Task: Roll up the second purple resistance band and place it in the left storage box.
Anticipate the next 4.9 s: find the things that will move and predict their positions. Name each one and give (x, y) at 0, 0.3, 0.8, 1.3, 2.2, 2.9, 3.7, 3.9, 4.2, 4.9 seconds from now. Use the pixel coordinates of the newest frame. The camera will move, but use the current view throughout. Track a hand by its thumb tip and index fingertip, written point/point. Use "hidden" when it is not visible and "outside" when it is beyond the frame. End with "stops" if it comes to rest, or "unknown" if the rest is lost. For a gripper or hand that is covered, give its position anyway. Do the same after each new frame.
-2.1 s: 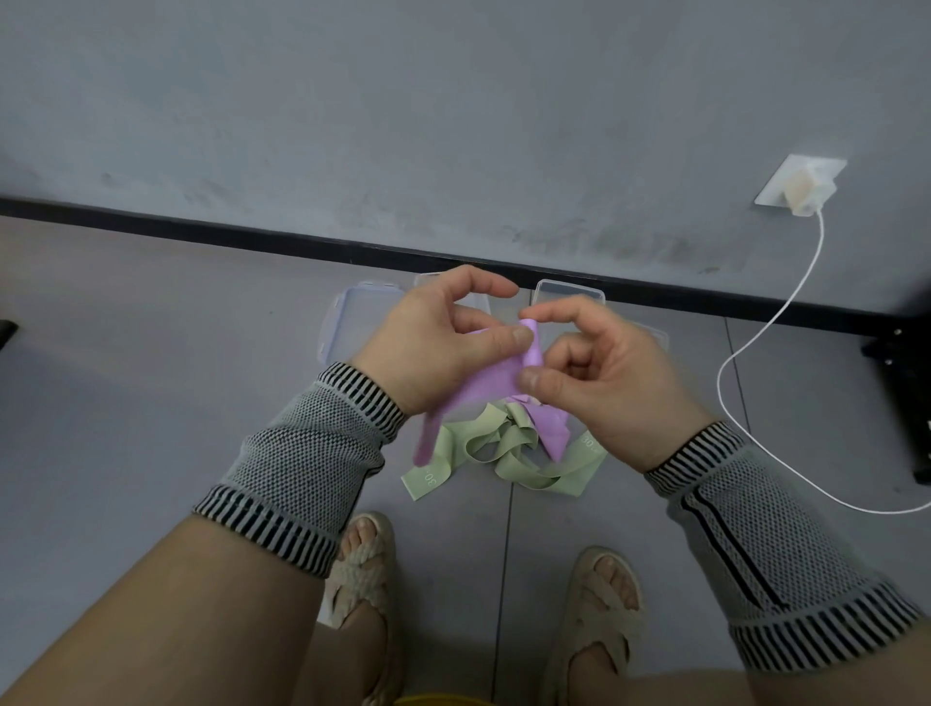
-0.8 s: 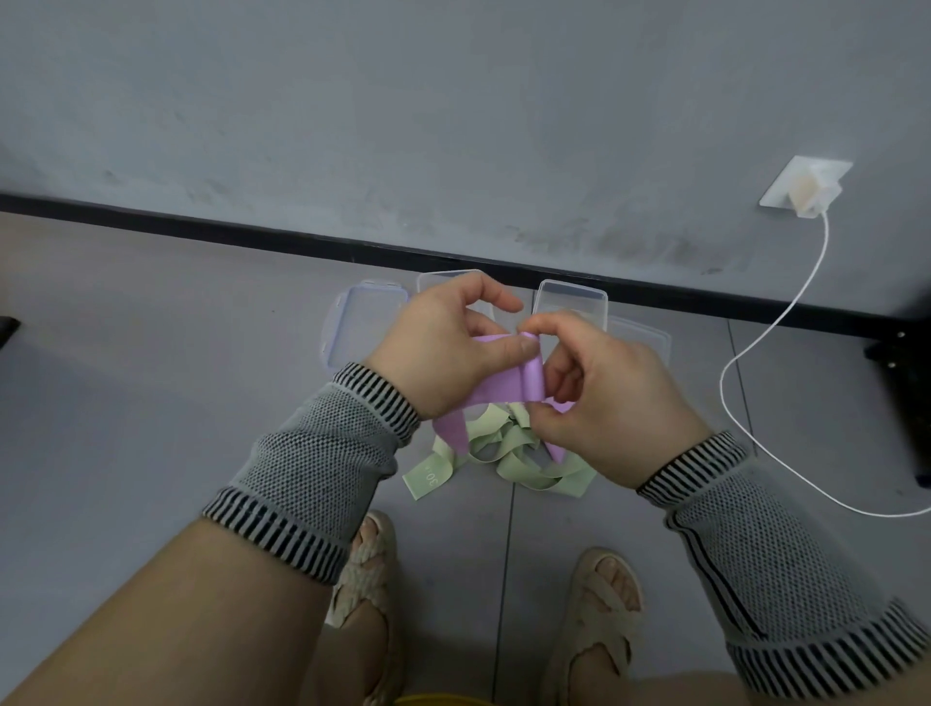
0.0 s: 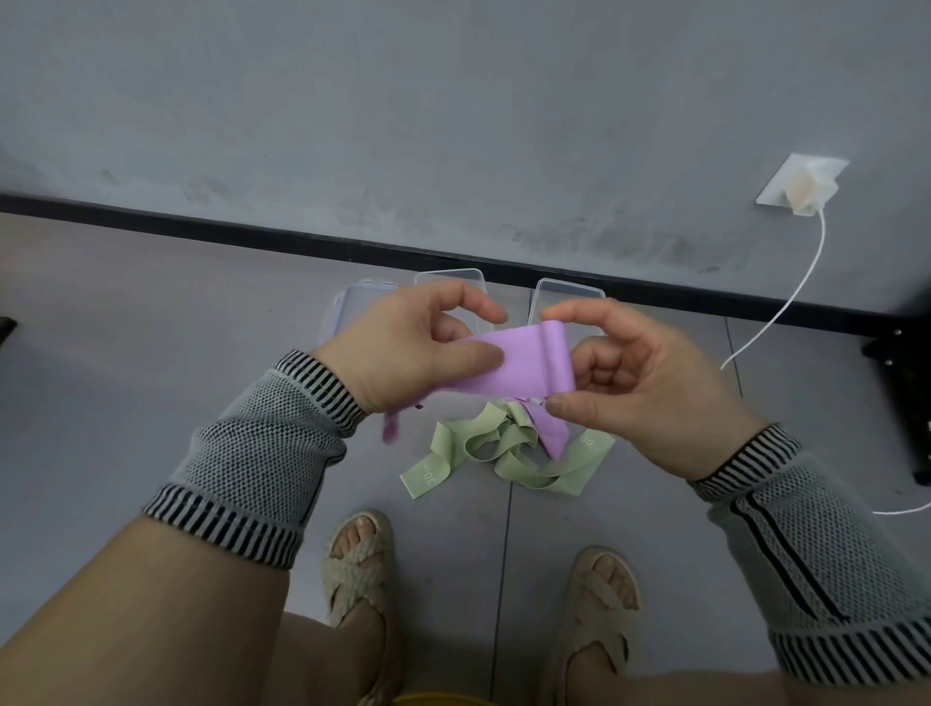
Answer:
purple resistance band: (521, 361) (521, 360) (521, 356) (515, 350) (518, 358) (512, 361) (525, 359) (525, 357) (526, 349) (533, 338)
left hand: (494, 352)/(505, 321) (503, 348)/(516, 299) (536, 320)/(509, 285) (520, 318)/(517, 292) (528, 339)/(524, 301) (540, 334)/(523, 299) (506, 347)/(513, 311) (512, 347)/(525, 306) (548, 326)/(532, 303) (518, 326)/(502, 295)
right hand: (545, 412)/(539, 318) (532, 399)/(529, 327) (513, 375)/(502, 315) (511, 390)/(519, 291) (522, 372)/(513, 302) (510, 377)/(513, 310) (545, 361)/(541, 315) (537, 358)/(544, 314) (515, 353)/(537, 314) (566, 341)/(547, 293)

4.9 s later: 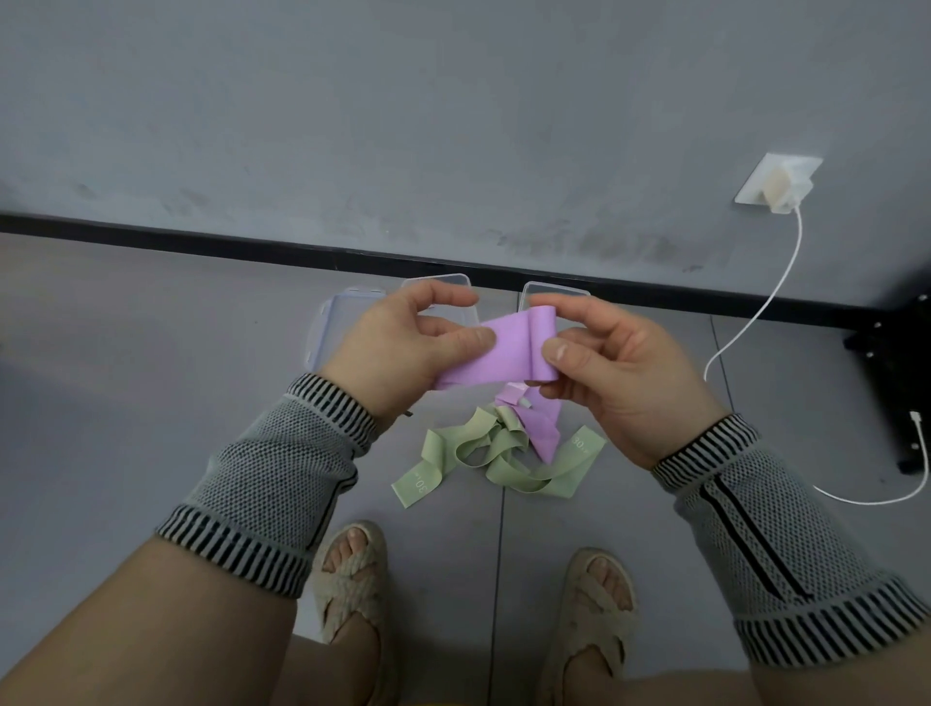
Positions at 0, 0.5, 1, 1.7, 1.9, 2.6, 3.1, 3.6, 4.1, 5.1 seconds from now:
purple resistance band: (514, 346) (515, 335) (514, 328) (520, 341) (507, 340) (505, 356) (511, 356) (514, 350) (520, 352) (522, 332)
left hand: (498, 335)/(482, 304) (477, 327)/(462, 270) (472, 316)/(460, 264) (534, 312)/(513, 287) (542, 329)/(509, 289) (512, 331)/(501, 297) (529, 344)/(508, 300) (505, 339)/(507, 296) (515, 343)/(510, 299) (498, 318)/(492, 296)
right hand: (545, 349)/(526, 301) (549, 337)/(543, 296) (543, 337)/(543, 297) (512, 346)/(537, 325) (496, 354)/(540, 325) (488, 392)/(502, 315) (498, 389)/(505, 332) (493, 393)/(510, 313) (501, 392)/(513, 320) (527, 344)/(529, 299)

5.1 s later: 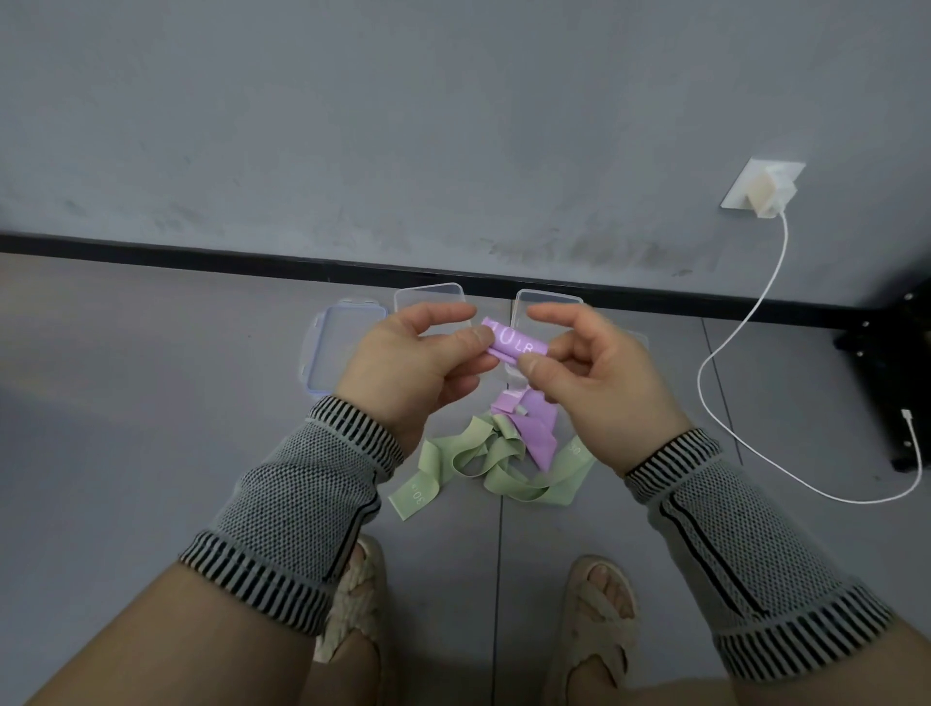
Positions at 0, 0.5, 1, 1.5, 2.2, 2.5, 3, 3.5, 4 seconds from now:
purple resistance band: (514, 344) (520, 342) (518, 350) (515, 351) (506, 357) (490, 361) (438, 328) (423, 323) (418, 320)
left hand: (489, 329)/(482, 308) (499, 342)/(495, 326) (508, 369)/(518, 330) (496, 367)/(508, 335) (484, 369)/(497, 339) (467, 371)/(480, 344) (424, 331)/(433, 316) (409, 330)/(396, 300) (407, 337)/(396, 311)
right hand: (518, 355)/(519, 310) (530, 351)/(523, 324) (524, 366)/(524, 336) (527, 370)/(526, 338) (520, 375)/(519, 338) (508, 376)/(501, 344) (448, 337)/(442, 322) (429, 323)/(428, 320) (426, 317)/(424, 312)

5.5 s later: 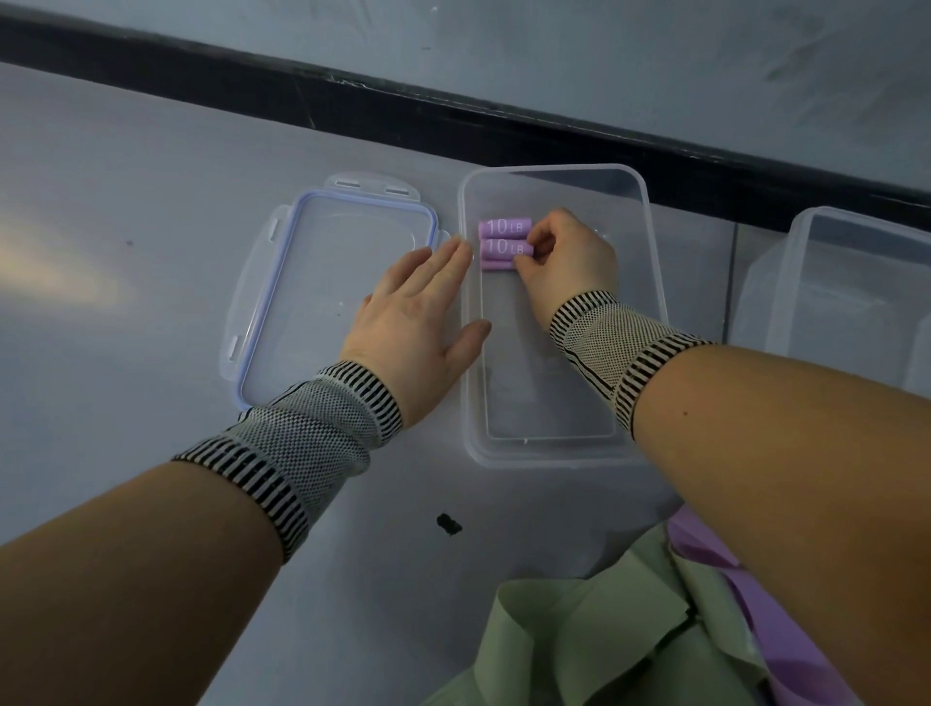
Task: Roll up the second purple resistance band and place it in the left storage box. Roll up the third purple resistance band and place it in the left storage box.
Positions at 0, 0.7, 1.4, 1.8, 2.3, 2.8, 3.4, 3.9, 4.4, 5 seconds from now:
purple resistance band: (756, 611) (756, 611) (756, 611) (756, 611) (847, 678) outside outside outside outside outside
left hand: (491, 321)/(462, 236) (488, 317)/(460, 239) (632, 572)/(588, 429) outside outside outside outside/(665, 685) outside outside outside
right hand: (520, 246)/(527, 242) (512, 256)/(531, 224) (682, 443)/(695, 374) outside outside outside/(877, 699) outside outside outside outside

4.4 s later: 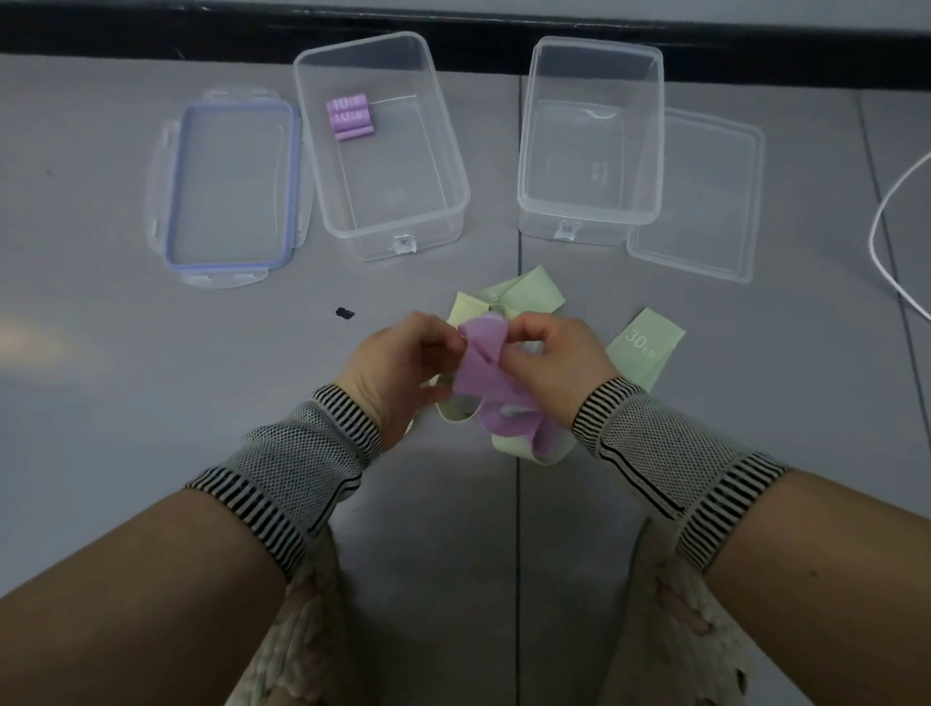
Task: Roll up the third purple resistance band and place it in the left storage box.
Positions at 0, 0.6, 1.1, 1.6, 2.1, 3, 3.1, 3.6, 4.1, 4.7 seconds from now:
purple resistance band: (496, 378) (498, 357) (494, 364) (456, 353) (474, 284) (443, 310) (437, 308) (450, 308) (479, 308) (474, 314)
left hand: (457, 336)/(462, 343) (475, 323)/(466, 303) (448, 283)/(453, 282) (349, 306)/(358, 328) (344, 281)/(354, 305) (324, 313)/(336, 328) (320, 318)/(330, 331) (337, 340)/(336, 337) (390, 338)/(390, 336) (338, 314)/(338, 314)
right hand: (487, 342)/(490, 351) (509, 305)/(490, 288) (520, 296)/(509, 294) (526, 376)/(553, 374) (573, 261)/(549, 244) (520, 334)/(512, 306) (509, 332)/(504, 303) (559, 287)/(569, 286) (563, 284)/(561, 265) (588, 303)/(584, 316)

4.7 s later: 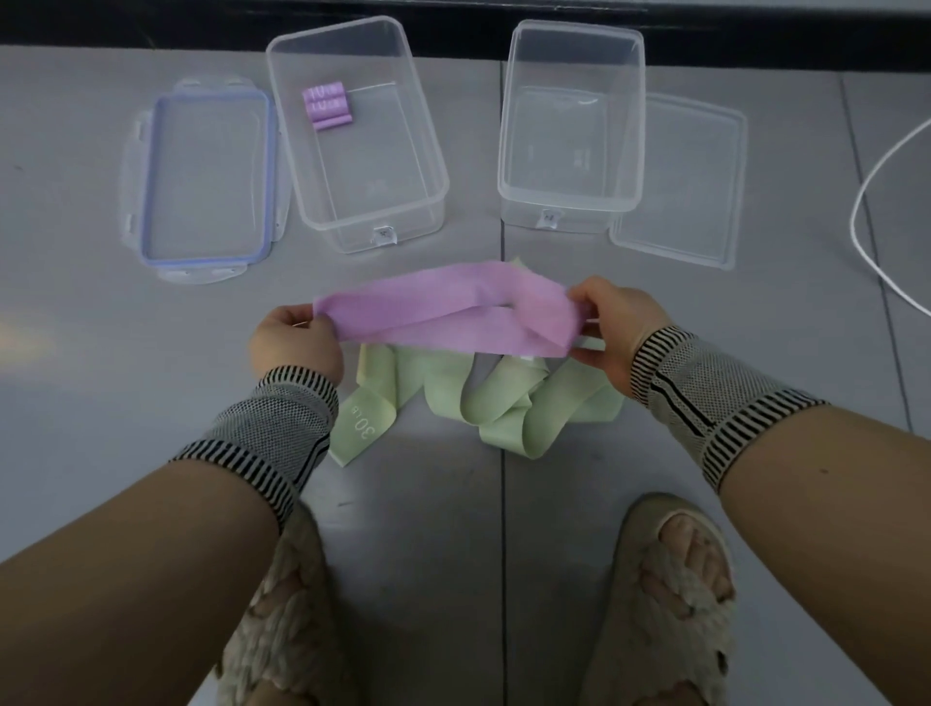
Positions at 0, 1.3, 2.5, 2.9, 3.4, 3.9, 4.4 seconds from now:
purple resistance band: (454, 306) (465, 307) (471, 343) (476, 334) stops
left hand: (317, 308)/(317, 308) (345, 313)/(350, 293) (341, 326)/(327, 314) (347, 326)/(338, 308) (352, 321)/(348, 315) (367, 320)/(360, 326) (429, 277)/(413, 254)
right hand: (569, 292)/(565, 305) (576, 310)/(581, 321) (592, 327)/(595, 316) (606, 320)/(610, 303) (605, 319)/(609, 305) (601, 321)/(605, 310) (501, 283)/(497, 259)

